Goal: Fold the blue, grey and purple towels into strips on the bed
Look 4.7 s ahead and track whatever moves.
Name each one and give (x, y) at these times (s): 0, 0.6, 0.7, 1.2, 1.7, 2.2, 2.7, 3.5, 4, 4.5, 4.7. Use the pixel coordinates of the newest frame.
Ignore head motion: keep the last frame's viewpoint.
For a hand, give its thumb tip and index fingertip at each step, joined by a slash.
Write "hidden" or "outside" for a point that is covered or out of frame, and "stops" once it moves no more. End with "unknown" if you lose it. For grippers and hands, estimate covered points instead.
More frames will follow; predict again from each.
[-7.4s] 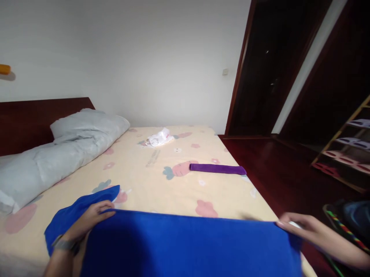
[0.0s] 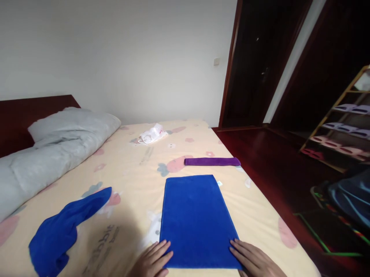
blue towel: (197, 218) (198, 217) (198, 215) (196, 219) (198, 218) (197, 214) (196, 213) (196, 212) stops
left hand: (166, 268)/(176, 251) (182, 264)/(193, 250) (195, 267)/(203, 249) (163, 268)/(169, 259) (159, 263)/(168, 263) (160, 244)/(163, 242) (163, 239)/(161, 236) (164, 245)/(168, 235) (182, 250)/(182, 236) (174, 236)/(175, 233) (174, 235)/(176, 230)
right hand: (241, 269)/(227, 248) (222, 275)/(205, 248) (206, 274)/(193, 246) outside/(237, 257) (250, 269)/(239, 260) (244, 249)/(239, 246) (238, 243)/(238, 241) (241, 244)/(234, 230) (213, 253)/(211, 236) (220, 238)/(218, 234) (220, 235)/(216, 228)

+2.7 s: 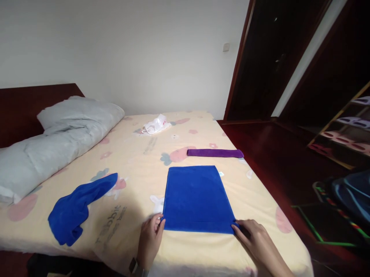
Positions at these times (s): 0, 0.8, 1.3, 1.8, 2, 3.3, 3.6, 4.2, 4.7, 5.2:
left hand: (164, 219)/(163, 217) (166, 224)/(169, 216) (182, 229)/(182, 217) (175, 217)/(175, 215) (175, 216)/(177, 212) (171, 227)/(177, 214) (162, 231)/(175, 223) (162, 229)/(166, 224) (162, 222)/(163, 214) (163, 226)/(168, 218)
right hand: (234, 226)/(234, 225) (237, 227)/(231, 214) (211, 233)/(209, 219) (218, 221)/(216, 217) (218, 218)/(214, 213) (227, 232)/(219, 214) (236, 235)/(223, 220) (239, 230)/(236, 225) (238, 226)/(234, 218) (236, 231)/(234, 220)

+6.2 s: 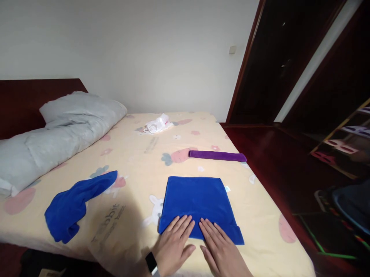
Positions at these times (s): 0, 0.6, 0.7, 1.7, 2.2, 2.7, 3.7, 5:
blue towel: (198, 206) (197, 206) (197, 206) (199, 205) (198, 199) (197, 198) (197, 196) (197, 199)
left hand: (195, 246)/(198, 221) (173, 234)/(179, 214) (171, 232)/(177, 214) (161, 225)/(167, 219) (164, 205)/(165, 201) (168, 206)/(167, 201) (171, 214)/(179, 200) (165, 206)/(168, 199)
right hand: (202, 246)/(198, 224) (224, 243)/(217, 221) (225, 243)/(219, 220) (237, 235)/(231, 221) (234, 212)/(231, 207) (229, 212)/(230, 207) (226, 219)/(218, 202) (232, 217)/(227, 209)

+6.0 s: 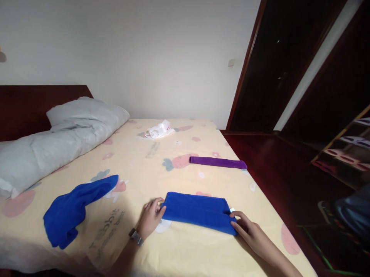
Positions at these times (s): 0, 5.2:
blue towel: (198, 212) (199, 198)
left hand: (164, 206)/(165, 202) (169, 201)/(177, 190)
right hand: (233, 221)/(229, 219) (240, 215)/(235, 200)

